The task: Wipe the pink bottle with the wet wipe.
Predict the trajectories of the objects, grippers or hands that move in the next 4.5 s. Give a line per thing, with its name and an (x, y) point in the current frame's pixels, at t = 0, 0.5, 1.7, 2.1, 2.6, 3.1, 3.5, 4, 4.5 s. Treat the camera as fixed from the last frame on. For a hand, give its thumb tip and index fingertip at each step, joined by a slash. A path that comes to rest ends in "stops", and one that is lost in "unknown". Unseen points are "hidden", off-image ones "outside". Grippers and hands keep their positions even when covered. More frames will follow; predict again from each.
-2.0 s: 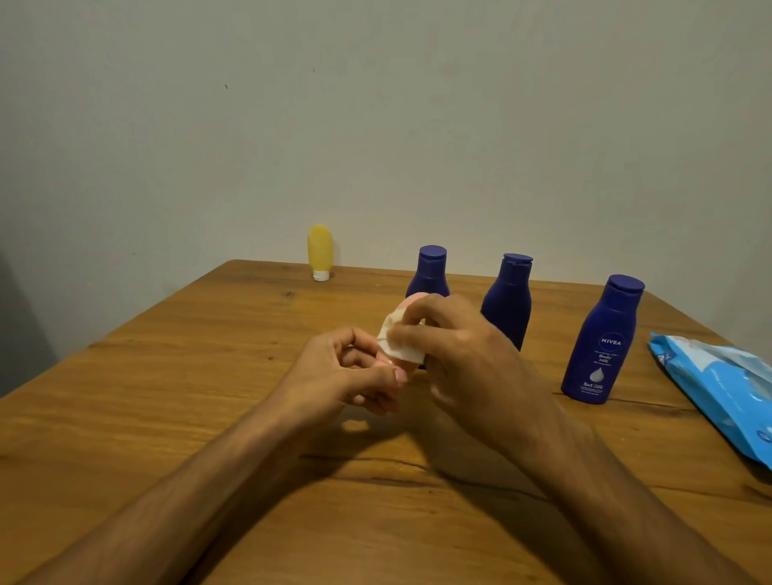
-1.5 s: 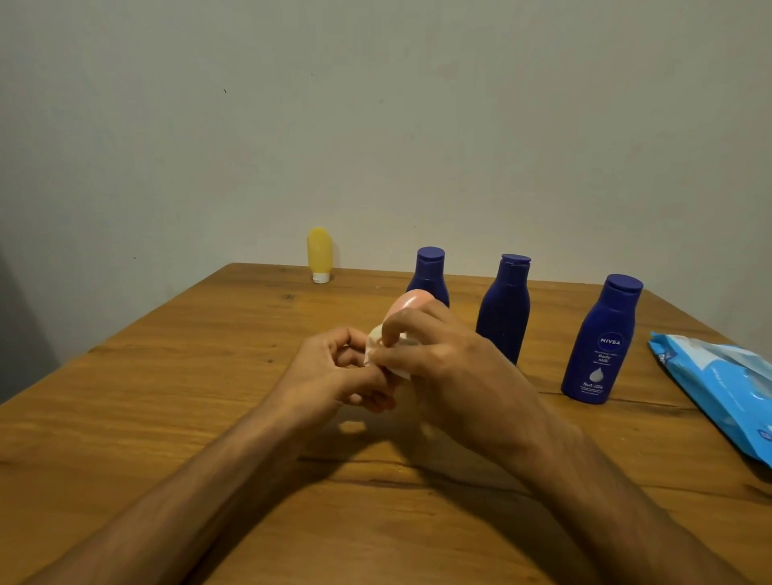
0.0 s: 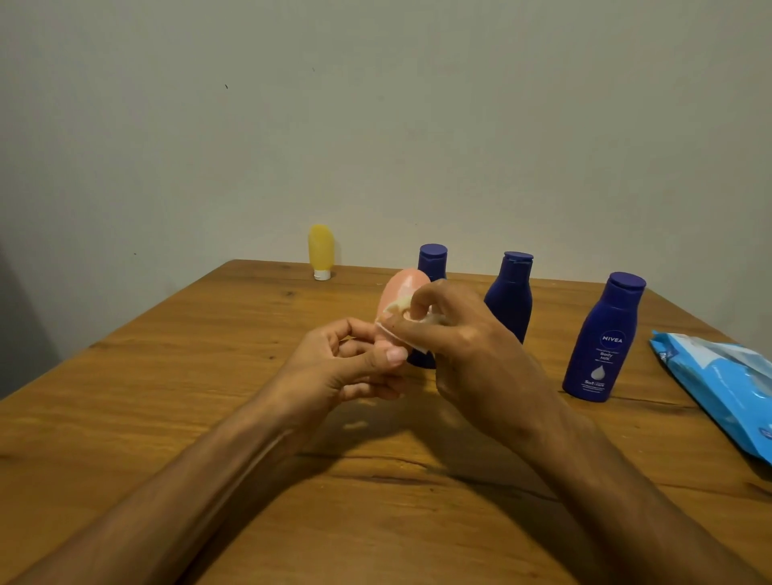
pink squeeze bottle: (398, 309) (405, 345) (418, 329) (398, 309) (399, 299) (402, 298) (401, 302) (404, 328) (406, 345)
white wet wipe: (402, 315) (408, 315) (455, 316) (400, 315) (388, 324) (381, 321) (381, 337) (404, 308) (397, 317)
left hand: (397, 359)/(395, 338) (402, 380)/(396, 357) (401, 364)/(407, 352) (386, 339)/(405, 340) (375, 330)/(408, 338) (382, 333)/(404, 329) (383, 339)/(415, 347) (394, 330)/(422, 343) (414, 356)/(422, 361)
right hand: (425, 365)/(394, 322) (427, 374)/(405, 323) (468, 303)/(458, 275) (404, 345)/(390, 314) (399, 354)/(387, 323) (398, 346)/(387, 317) (399, 359)/(386, 335) (423, 335)/(409, 308) (417, 344)/(405, 318)

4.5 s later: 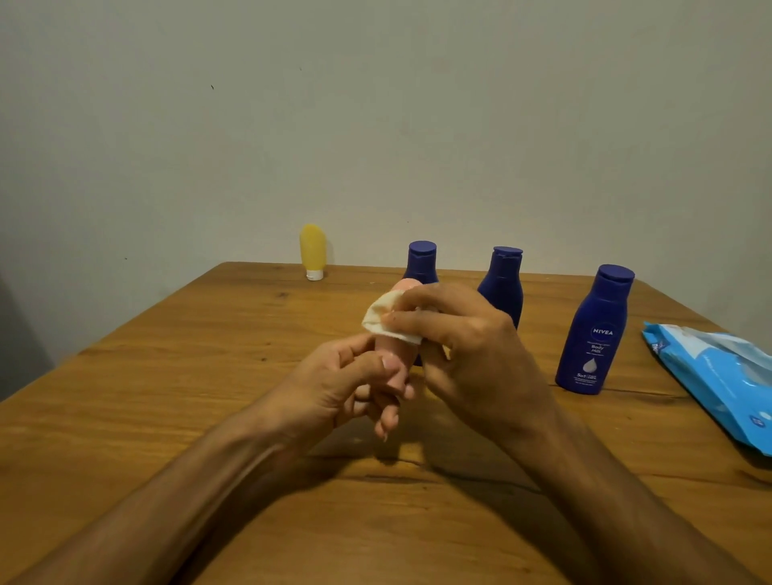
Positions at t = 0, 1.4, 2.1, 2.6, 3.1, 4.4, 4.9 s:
pink squeeze bottle: (396, 343) (390, 327) (378, 321) (388, 348) (389, 347) (367, 311) (359, 309)
white wet wipe: (386, 315) (415, 304) (399, 317) (373, 325) (378, 327) (399, 335) (385, 325)
left hand: (404, 353)/(413, 358) (390, 361)/(396, 319) (384, 357)/(387, 307) (385, 375)/(396, 323) (390, 372)/(400, 324) (374, 349)/(374, 303) (383, 359)/(360, 297)
right hand: (406, 341)/(394, 316) (427, 323)/(416, 286) (411, 332)/(401, 300) (391, 351)/(383, 315) (394, 361)/(391, 334) (403, 333)/(398, 307) (394, 337)/(381, 311)

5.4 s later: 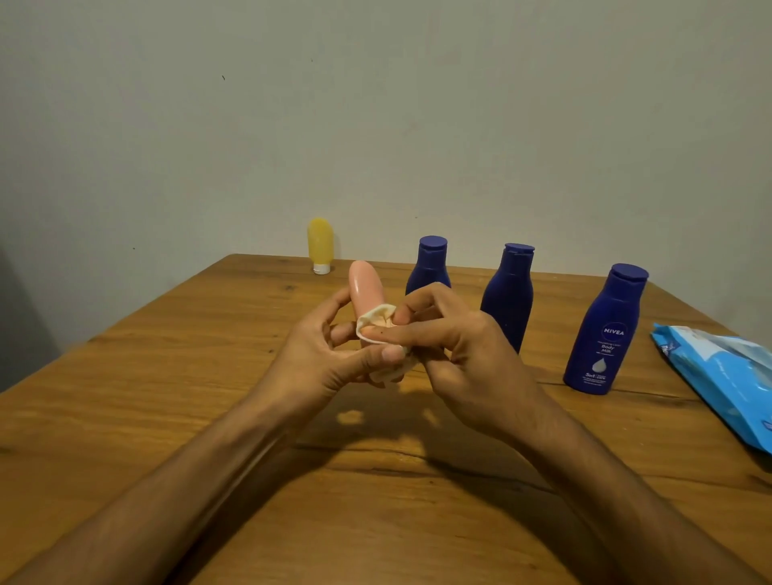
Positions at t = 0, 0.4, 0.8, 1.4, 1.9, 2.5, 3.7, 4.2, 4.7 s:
pink squeeze bottle: (369, 304) (355, 301) (351, 310) (352, 301) (365, 310) (374, 316) (413, 358) stops
white wet wipe: (378, 324) (378, 336) (424, 323) (390, 333) (412, 332) (410, 321) (415, 316) (430, 304) (416, 300)
left hand: (402, 359)/(364, 280) (361, 304)/(371, 306) (347, 296)/(355, 293) (360, 310)/(368, 295) (368, 311)/(371, 291) (369, 311)/(374, 296) (414, 363)/(419, 314) (413, 364)/(431, 317) (408, 359)/(421, 314)
right hand: (406, 348)/(365, 322) (400, 355)/(369, 335) (432, 315)/(418, 281) (407, 335)/(392, 307) (426, 332)/(405, 303) (421, 324)/(410, 289) (430, 318)/(416, 286) (442, 307)/(436, 273) (433, 314)/(418, 278)

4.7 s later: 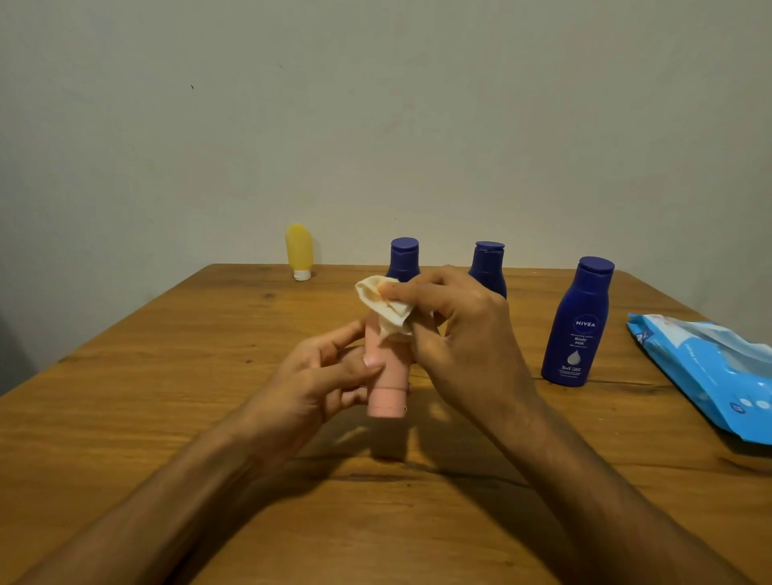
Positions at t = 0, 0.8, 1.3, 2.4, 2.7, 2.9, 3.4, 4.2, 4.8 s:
pink squeeze bottle: (387, 357) (335, 316) (333, 310) (327, 319) (319, 330) (304, 318) (302, 318) (324, 333) (331, 331)
white wet wipe: (385, 303) (399, 320) (374, 338) (363, 347) (392, 320) (351, 342) (333, 360) (354, 337) (362, 345)
left hand: (378, 363)/(392, 316) (341, 333)/(346, 297) (351, 343)/(339, 289) (336, 299)/(350, 299) (331, 301)/(318, 300) (335, 309)/(321, 308) (331, 310)/(338, 325) (330, 303)/(352, 315) (333, 306)/(364, 320)
right hand: (402, 316)/(386, 280) (401, 316)/(395, 284) (379, 339)/(366, 311) (374, 351)/(342, 332) (401, 317)/(385, 298) (370, 347)/(346, 324) (350, 369)/(331, 343) (356, 342)/(352, 308) (355, 343)/(359, 311)

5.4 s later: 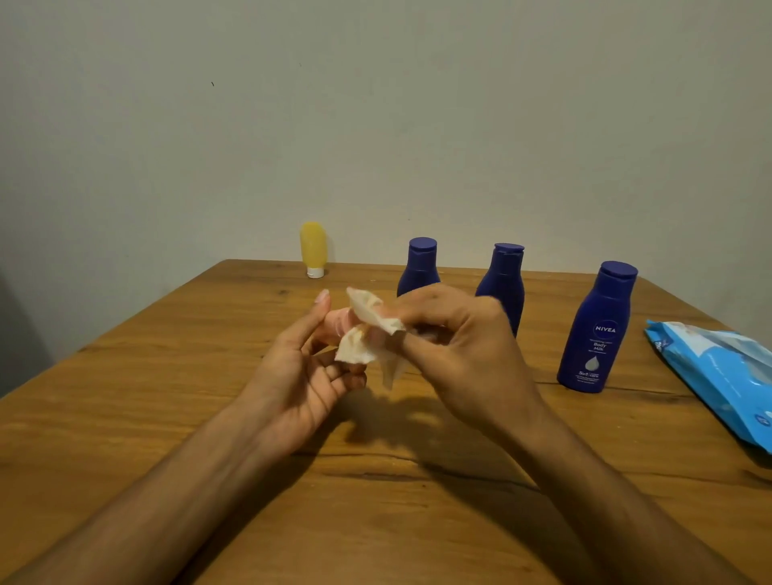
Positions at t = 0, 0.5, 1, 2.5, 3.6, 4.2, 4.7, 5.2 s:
pink squeeze bottle: (339, 324) (344, 330) (353, 333) (346, 329) (362, 313) (385, 343) (384, 348) (382, 329)
white wet wipe: (369, 330) (381, 337) (420, 319) (382, 327) (401, 332) (405, 309) (396, 321) (371, 342)
left hand: (337, 297)/(368, 319) (346, 305)/(361, 319) (344, 300)/(344, 308) (337, 299)/(360, 318) (361, 313)/(367, 273) (384, 340)/(391, 301) (379, 310)/(397, 303) (403, 366)/(400, 309)
right hand: (382, 330)/(372, 308) (392, 334)/(378, 305) (428, 312)/(420, 285) (387, 323)/(381, 289) (400, 331)/(393, 312) (412, 307)/(402, 283) (403, 322)/(393, 297) (382, 361)/(368, 337)

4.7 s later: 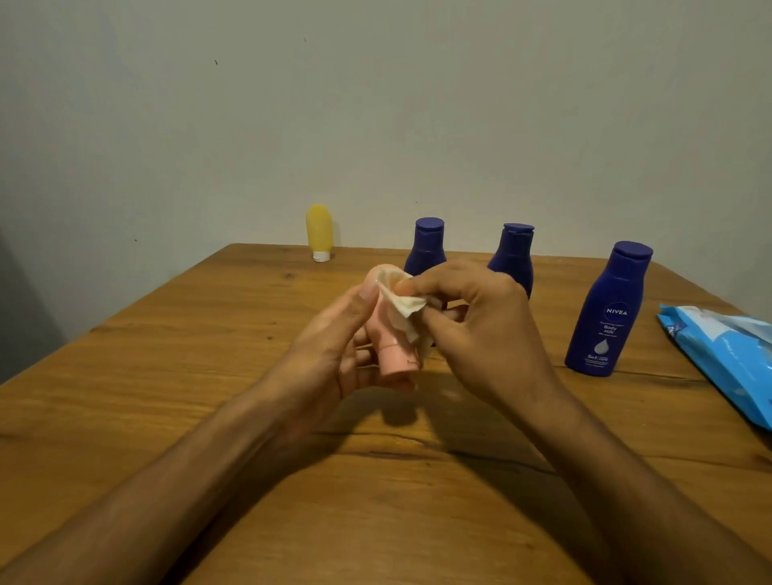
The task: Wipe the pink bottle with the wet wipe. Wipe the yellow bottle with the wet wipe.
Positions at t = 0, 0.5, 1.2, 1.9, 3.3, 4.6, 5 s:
pink squeeze bottle: (390, 328) (389, 309) (403, 346) (427, 358) (369, 296) (389, 308) (389, 308)
white wet wipe: (402, 302) (376, 322) (431, 281) (415, 342) (395, 376) (270, 253) hidden
left hand: (385, 289)/(403, 283) (408, 346)/(406, 290) (413, 380)/(395, 246) (403, 375)/(430, 265) (384, 333)/(348, 266) unknown
right hand: (410, 302)/(399, 277) (387, 341)/(374, 318) (425, 278)/(423, 260) (402, 322)/(394, 314) (383, 363)/(374, 355) (274, 252)/(272, 241) unknown

